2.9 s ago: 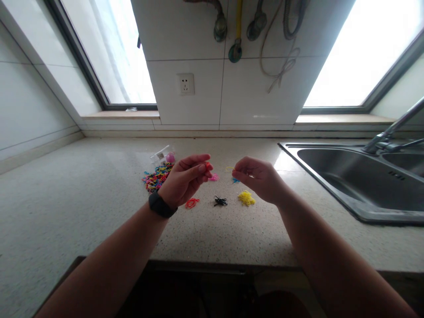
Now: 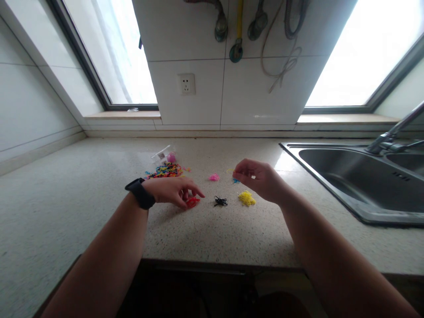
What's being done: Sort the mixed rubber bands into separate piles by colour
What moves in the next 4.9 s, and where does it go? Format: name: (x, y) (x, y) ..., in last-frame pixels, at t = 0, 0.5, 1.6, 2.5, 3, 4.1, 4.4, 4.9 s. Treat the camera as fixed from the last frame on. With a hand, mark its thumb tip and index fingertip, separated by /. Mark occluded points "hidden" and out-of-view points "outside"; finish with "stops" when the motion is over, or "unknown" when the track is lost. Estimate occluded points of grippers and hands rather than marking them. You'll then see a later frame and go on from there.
yellow rubber band: (230, 171) (229, 173) (237, 164) (239, 162) (242, 161) hidden hidden hidden
left hand: (189, 208)/(203, 198) (195, 202)/(202, 199) (188, 171)/(188, 171) (182, 175)/(183, 175) (187, 174)/(188, 173) (184, 166)/(187, 164) (189, 170)/(192, 168) (189, 171)/(191, 170)
right hand: (233, 176)/(236, 177) (233, 177)/(235, 179) (238, 169)/(242, 170) (240, 166)/(243, 169) (243, 165)/(245, 167) (252, 182)/(253, 185) (248, 183)/(248, 185) (245, 183)/(246, 185)

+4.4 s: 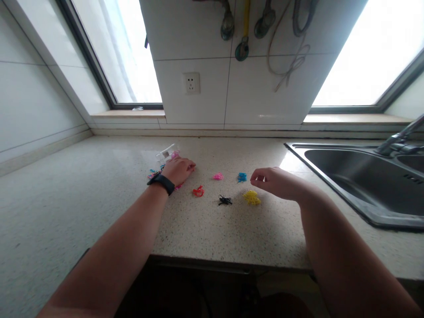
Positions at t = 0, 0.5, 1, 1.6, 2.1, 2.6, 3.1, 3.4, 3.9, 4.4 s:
pink rubber band: hidden hidden (211, 166) (223, 172) (226, 171) (229, 167) (236, 164) (238, 164) stops
yellow rubber band: hidden hidden hidden hidden (223, 170) (217, 165) (213, 164) stops
left hand: (193, 168)/(196, 167) (194, 170)/(195, 169) (210, 169)/(211, 165) (221, 176)/(224, 171) (220, 176)/(223, 171) (216, 171)/(220, 163) (212, 166)/(216, 160) stops
right hand: (252, 182)/(253, 185) (250, 182)/(250, 184) (240, 180)/(238, 181) (227, 177)/(227, 177) (230, 176)/(231, 177) (234, 171)/(236, 173) (240, 165)/(241, 168) (242, 165)/(242, 169) (244, 165)/(245, 168) (245, 167)/(246, 170)

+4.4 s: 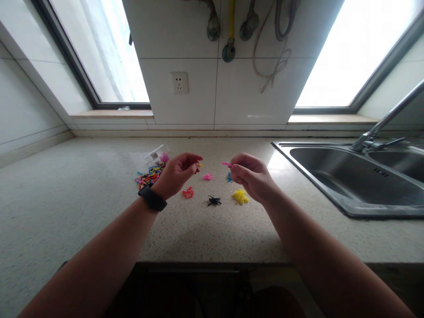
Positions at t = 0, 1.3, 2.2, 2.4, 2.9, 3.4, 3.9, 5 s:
yellow rubber band: (199, 164) (202, 165) (207, 168) (208, 169) (234, 183) (241, 193) hidden hidden
left hand: (199, 165)/(202, 160) (202, 166)/(204, 162) (204, 169)/(202, 161) (205, 168)/(203, 161) (236, 182)/(235, 179) (240, 194)/(241, 192) (210, 171)/(211, 172) (176, 169)/(176, 166)
right hand: (231, 166)/(233, 169) (217, 175)/(217, 176) (234, 159)/(232, 162) (236, 157)/(234, 160) (240, 155)/(238, 160) (242, 157)/(239, 161) (240, 159)/(239, 162) (233, 170)/(233, 173)

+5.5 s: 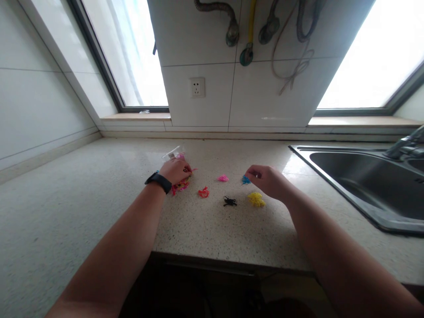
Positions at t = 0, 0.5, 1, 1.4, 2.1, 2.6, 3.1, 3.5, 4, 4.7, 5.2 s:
small bunch of mixed rubber bands: hidden hidden hidden hidden (217, 171) (227, 172) (225, 167) (223, 165) (222, 166) stops
yellow rubber band: hidden hidden hidden hidden hidden hidden (230, 169) (237, 165) (241, 167) (244, 174) (256, 196)
left hand: (190, 173)/(190, 172) (195, 165)/(195, 167) (191, 166)/(189, 168) (191, 168)/(189, 169) (219, 169)/(219, 169) (228, 170)/(227, 169) (224, 166)/(222, 164) (222, 164)/(220, 162) stops
right hand: (247, 175)/(247, 179) (247, 176)/(246, 180) (246, 177)/(245, 181) (245, 178)/(245, 182) (236, 175)/(235, 176) (230, 176)/(231, 175) (233, 172)/(235, 173) (241, 168)/(243, 169) (242, 172)/(245, 169) (246, 175)/(244, 173) (262, 195)/(257, 195)

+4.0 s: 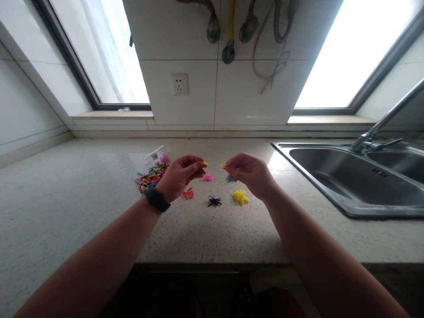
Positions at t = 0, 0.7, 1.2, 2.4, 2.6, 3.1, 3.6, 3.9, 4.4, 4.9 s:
small bunch of mixed rubber bands: (205, 165) (203, 165) (204, 167) (209, 177) (210, 178) (211, 178) (206, 169) (200, 162) stops
yellow rubber band: (224, 165) (227, 172) (241, 193) hidden hidden hidden hidden hidden hidden hidden
red rubber band: hidden hidden hidden (211, 173) (212, 174) (214, 171) (218, 165) (213, 172) (189, 192) hidden
left hand: (203, 163)/(202, 161) (203, 165)/(201, 162) (202, 165)/(201, 163) (215, 180)/(213, 173) (215, 183)/(214, 175) (213, 179)/(213, 174) (207, 171)/(205, 168) (201, 164)/(198, 161) stops
right hand: (224, 170)/(228, 167) (229, 173)/(227, 172) (246, 192)/(242, 192) (213, 179)/(214, 178) (215, 179)/(215, 179) (217, 172)/(219, 173) (222, 167)/(224, 167) (214, 173)/(217, 172) (193, 194)/(192, 195) (205, 183)/(205, 184)

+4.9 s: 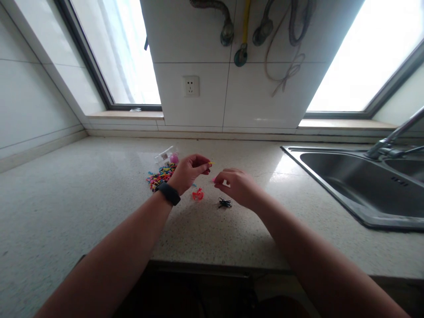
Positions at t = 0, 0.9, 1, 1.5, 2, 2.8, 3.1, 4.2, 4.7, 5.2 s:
small bunch of mixed rubber bands: (209, 165) (219, 171) (219, 171) (217, 173) (217, 174) (218, 176) (219, 176) (224, 172) (222, 168) (219, 166)
yellow rubber band: hidden (221, 169) (221, 169) (230, 163) (239, 161) (254, 193) (254, 196) hidden hidden hidden
black rubber band: hidden hidden hidden hidden hidden hidden hidden (229, 175) (241, 166) (236, 169)
left hand: (213, 166)/(210, 163) (219, 172)/(217, 169) (218, 172)/(217, 168) (218, 174)/(217, 171) (218, 176)/(217, 172) (219, 178)/(217, 175) (219, 178)/(218, 175) (223, 173)/(223, 169) (220, 166)/(222, 162) (217, 164)/(217, 156)
right hand: (215, 185)/(215, 185) (225, 172)/(224, 173) (225, 172)/(224, 173) (236, 166)/(236, 166) (248, 164)/(246, 165) (259, 192)/(258, 193) (258, 199)/(257, 195) (233, 179)/(236, 179) (239, 170)/(238, 173) (239, 172)/(234, 172)

